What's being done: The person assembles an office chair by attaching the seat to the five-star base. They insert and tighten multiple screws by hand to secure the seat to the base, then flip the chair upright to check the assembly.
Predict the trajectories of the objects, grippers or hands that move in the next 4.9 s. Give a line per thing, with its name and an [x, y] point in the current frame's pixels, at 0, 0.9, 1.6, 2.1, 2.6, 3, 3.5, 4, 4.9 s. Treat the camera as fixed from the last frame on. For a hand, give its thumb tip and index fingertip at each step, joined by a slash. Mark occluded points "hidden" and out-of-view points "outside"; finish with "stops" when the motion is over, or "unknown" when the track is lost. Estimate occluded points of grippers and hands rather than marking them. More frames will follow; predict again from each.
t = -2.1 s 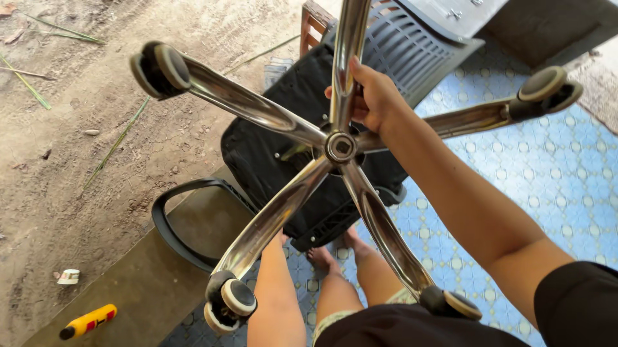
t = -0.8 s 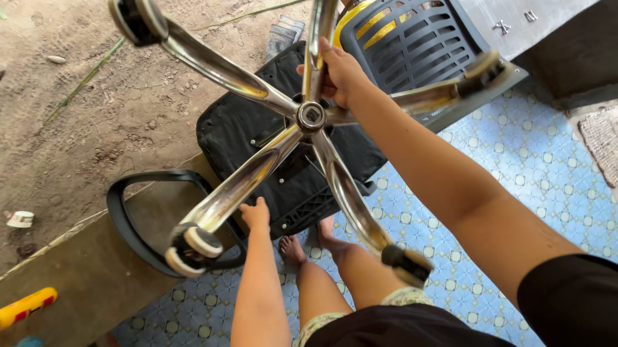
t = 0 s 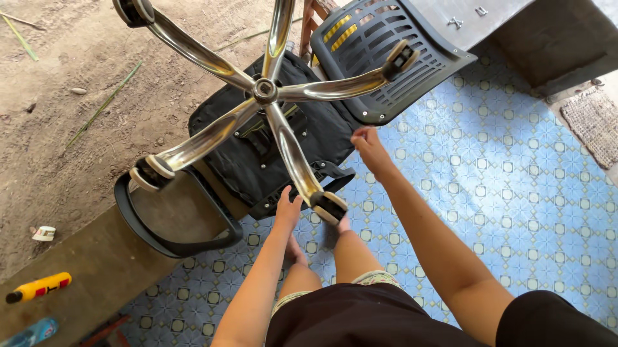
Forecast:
black office chair seat with chrome five-star base: [270, 118] [310, 112] [306, 114] [311, 111] stops
left hand: [298, 197]/[288, 187] [363, 197]/[352, 192] [356, 187]/[348, 184] [355, 187]/[350, 184] [357, 187]/[352, 184] [358, 187]/[351, 184] [357, 185]/[354, 181] [350, 187]/[348, 185] [348, 186]/[348, 186]
right hand: [354, 138]/[354, 135] [382, 170]/[383, 166] [359, 166]/[359, 162] [360, 171]/[363, 168] [360, 165]/[364, 163] [362, 159]/[363, 157] [361, 156]/[367, 158] [365, 170]/[361, 169] [372, 164]/[371, 163]

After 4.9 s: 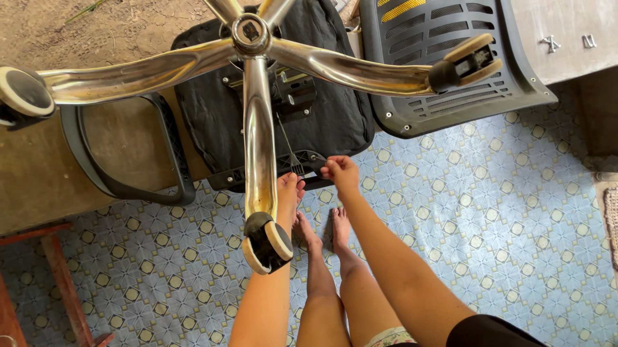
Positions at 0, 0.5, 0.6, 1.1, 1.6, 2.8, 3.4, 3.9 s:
small metal hex key: [322, 161] [318, 151] [315, 150] [313, 155] [311, 161] [304, 150] [300, 160] [319, 164]
right hand: [331, 161]/[331, 159] [321, 141]/[325, 140] [316, 141]/[317, 139] [297, 157]/[295, 155] [312, 177]/[313, 168] [304, 144]/[307, 137] [304, 168]/[300, 164] [324, 172]/[328, 166]

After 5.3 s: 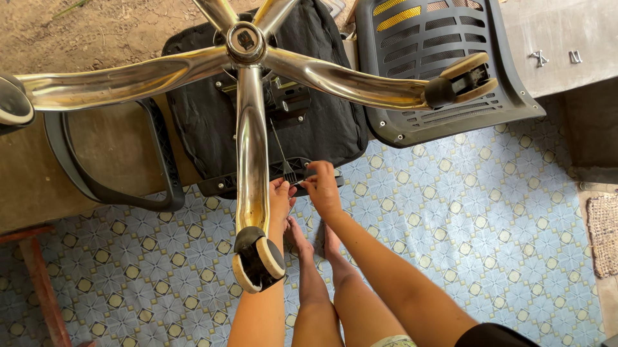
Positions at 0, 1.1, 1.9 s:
small metal hex key: [304, 175] [293, 158] [301, 178]
right hand: [305, 185]/[309, 172] [295, 157]/[294, 152] [306, 186]/[306, 179]

